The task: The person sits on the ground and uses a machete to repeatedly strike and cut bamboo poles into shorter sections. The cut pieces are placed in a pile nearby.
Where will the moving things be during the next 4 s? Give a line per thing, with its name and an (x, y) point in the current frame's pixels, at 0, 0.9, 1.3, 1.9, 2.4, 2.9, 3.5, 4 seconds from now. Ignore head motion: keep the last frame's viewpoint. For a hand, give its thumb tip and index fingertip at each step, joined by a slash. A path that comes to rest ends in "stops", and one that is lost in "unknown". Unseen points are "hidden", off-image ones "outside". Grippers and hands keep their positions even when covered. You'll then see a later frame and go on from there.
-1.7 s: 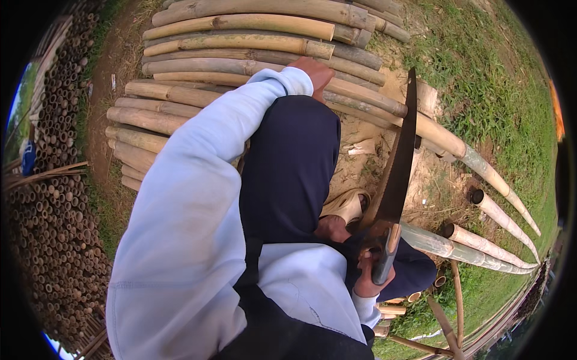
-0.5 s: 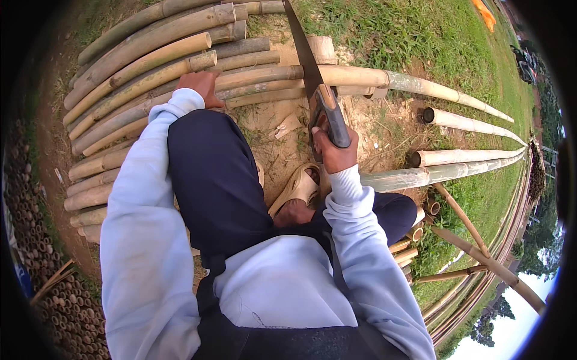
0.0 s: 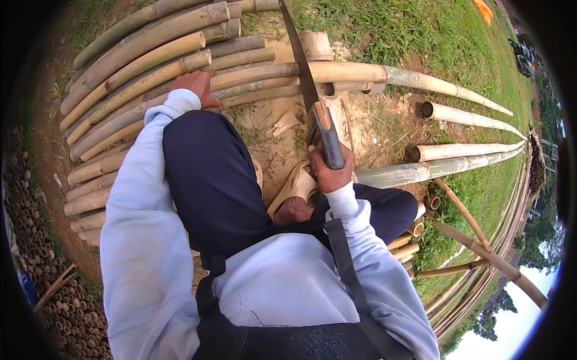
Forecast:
hand saw: (309, 93) (303, 81) (301, 84) (308, 95) (309, 121) (313, 148) (309, 114) (314, 150)
long bamboo pole: (356, 72) (353, 71) (350, 70) (350, 71) (347, 69) stops
thin gray bamboo measuring stick: (171, 97) (246, 119) stops
left hand: (215, 102)/(212, 74) (204, 102)/(197, 66) (226, 105)/(216, 79) (227, 98)/(220, 75) (221, 100)/(214, 79) (222, 103)/(214, 80) (224, 103)/(217, 79) (220, 106)/(212, 82)
right hand: (311, 148)/(315, 152) (305, 133)/(310, 134) (300, 140)/(303, 142) (311, 152)/(313, 152) (315, 186)/(317, 177) (319, 218)/(321, 201) (314, 176)/(317, 173) (323, 221)/(324, 206)

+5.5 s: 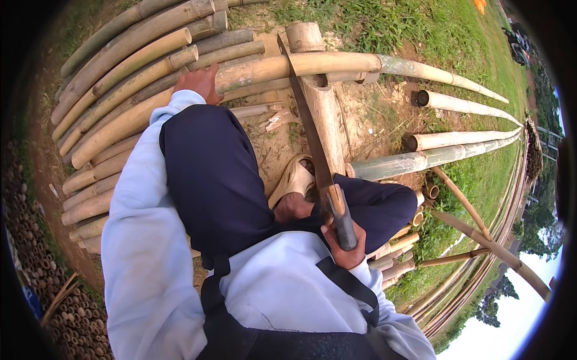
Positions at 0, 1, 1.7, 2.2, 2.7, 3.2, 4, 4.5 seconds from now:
hand saw: (317, 155) (302, 91) (317, 158) (309, 122) (302, 89) (297, 72) (313, 156) (299, 96)
left hand: (218, 96)/(213, 71) (218, 94)/(215, 65) (217, 94)/(211, 66) (220, 94)/(218, 64) (219, 92)/(217, 65) (222, 95)/(219, 65) (218, 97)/(216, 68) (211, 97)/(203, 86)
right hand: (324, 229)/(329, 210) (297, 147)/(305, 143) (321, 233)/(325, 218) (313, 189)/(316, 180) (301, 145)/(307, 135) (299, 129)/(306, 128) (320, 224)/(323, 210) (315, 165)/(319, 161)

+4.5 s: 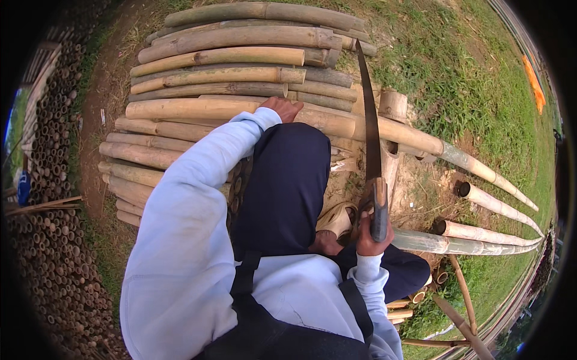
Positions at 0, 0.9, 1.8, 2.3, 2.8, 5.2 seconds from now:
hand saw: (373, 153) (404, 164) (462, 224) (473, 240) (473, 246) (468, 195)
long bamboo pole: (419, 140) (461, 157) stops
short yellow-green bamboo section: (243, 110) (186, 108) (192, 92) stops
thin gray bamboo measuring stick: (194, 122) (194, 122) (194, 122) (271, 127) (176, 191) (229, 147)
left hand: (296, 121)/(293, 108) (197, 122)/(207, 93) (289, 129)/(291, 124) (297, 109)/(298, 104) (299, 130)/(294, 125) unknown
right hand: (364, 214)/(368, 212) (391, 223)/(393, 225) (421, 269)/(421, 273) (430, 275)/(428, 281) (431, 279)/(429, 283) (445, 224)/(453, 223)

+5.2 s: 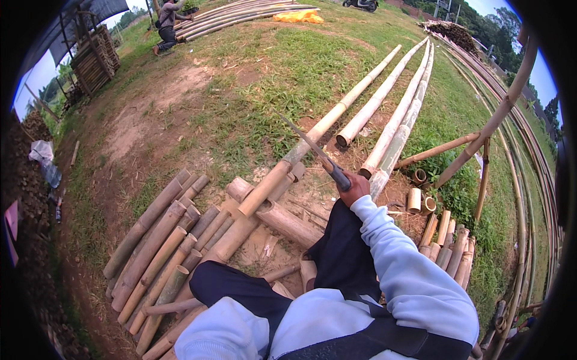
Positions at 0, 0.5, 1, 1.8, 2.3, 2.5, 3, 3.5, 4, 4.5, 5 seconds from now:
hand saw: (319, 155) (319, 154) (323, 156) (332, 157) (332, 155) (335, 160) (330, 149) (331, 143) stops
long bamboo pole: (311, 138) (311, 138) (311, 138) (303, 144) (314, 135) (299, 150) (265, 180) (228, 227) stops
thin gray bamboo measuring stick: (194, 303) (194, 303) (194, 303) (194, 303) (194, 303) (194, 303) (194, 303) (198, 300) (212, 285) (217, 288) (206, 278)
right hand: (337, 182)/(339, 174) (338, 182)/(340, 174) (344, 182)/(346, 175) (344, 182)/(347, 174) (346, 183)/(348, 175) (347, 185)/(350, 179) (349, 176)/(353, 173) (355, 171)/(362, 165) stops

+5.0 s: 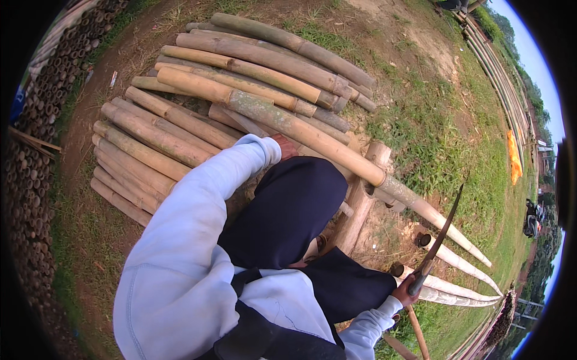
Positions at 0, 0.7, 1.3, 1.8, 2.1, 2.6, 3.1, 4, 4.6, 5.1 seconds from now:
hand saw: (437, 245) (439, 239) (437, 245) (384, 200) (358, 190) (344, 202) (347, 197) (351, 187) (338, 222) (337, 221)
long bamboo pole: (361, 167) (361, 167) (361, 167) (361, 167) (361, 167) (394, 180) (394, 178) (393, 178) (393, 174) (391, 173)
thin gray bamboo measuring stick: (275, 144) (254, 117) (265, 109) (267, 112) (273, 111) (280, 117) (279, 117) (278, 119) (274, 117) (274, 116)
left hand: (290, 159)/(291, 160) (268, 138)/(272, 122) (288, 133)/(280, 112) (283, 127)/(279, 109) (288, 139)/(297, 111) (315, 157)/(320, 137) stops
right hand: (414, 273)/(418, 277) (412, 273)/(419, 277) (413, 274)/(418, 275) (361, 243)/(363, 246) (336, 232)/(339, 234) (319, 244)/(326, 239) (325, 242)/(330, 236) (326, 236)/(331, 230) (315, 268)/(322, 262) (317, 269)/(322, 265)

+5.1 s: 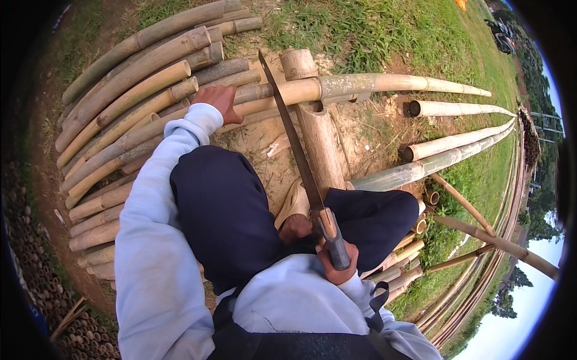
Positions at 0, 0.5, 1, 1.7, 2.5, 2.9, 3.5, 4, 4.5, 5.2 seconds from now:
hand saw: (305, 173) (285, 95) (287, 106) (305, 176) (293, 109) (304, 162) (294, 128) (301, 147) (300, 145) (291, 120)
thin gray bamboo measuring stick: (171, 121) (132, 175) stops
left hand: (239, 117)/(229, 97) (249, 115)/(236, 83) (238, 117)/(230, 96) (234, 117)/(225, 97) (240, 117)/(231, 97) stops
right hand: (316, 237)/(319, 229) (288, 151)/(297, 152) (291, 164)/(296, 157) (310, 241)/(314, 224) (299, 169)/(306, 173) (310, 224)/(313, 209) (301, 188)/(304, 179) (306, 203)/(311, 198) (307, 206)/(310, 196) (297, 179)/(301, 171)

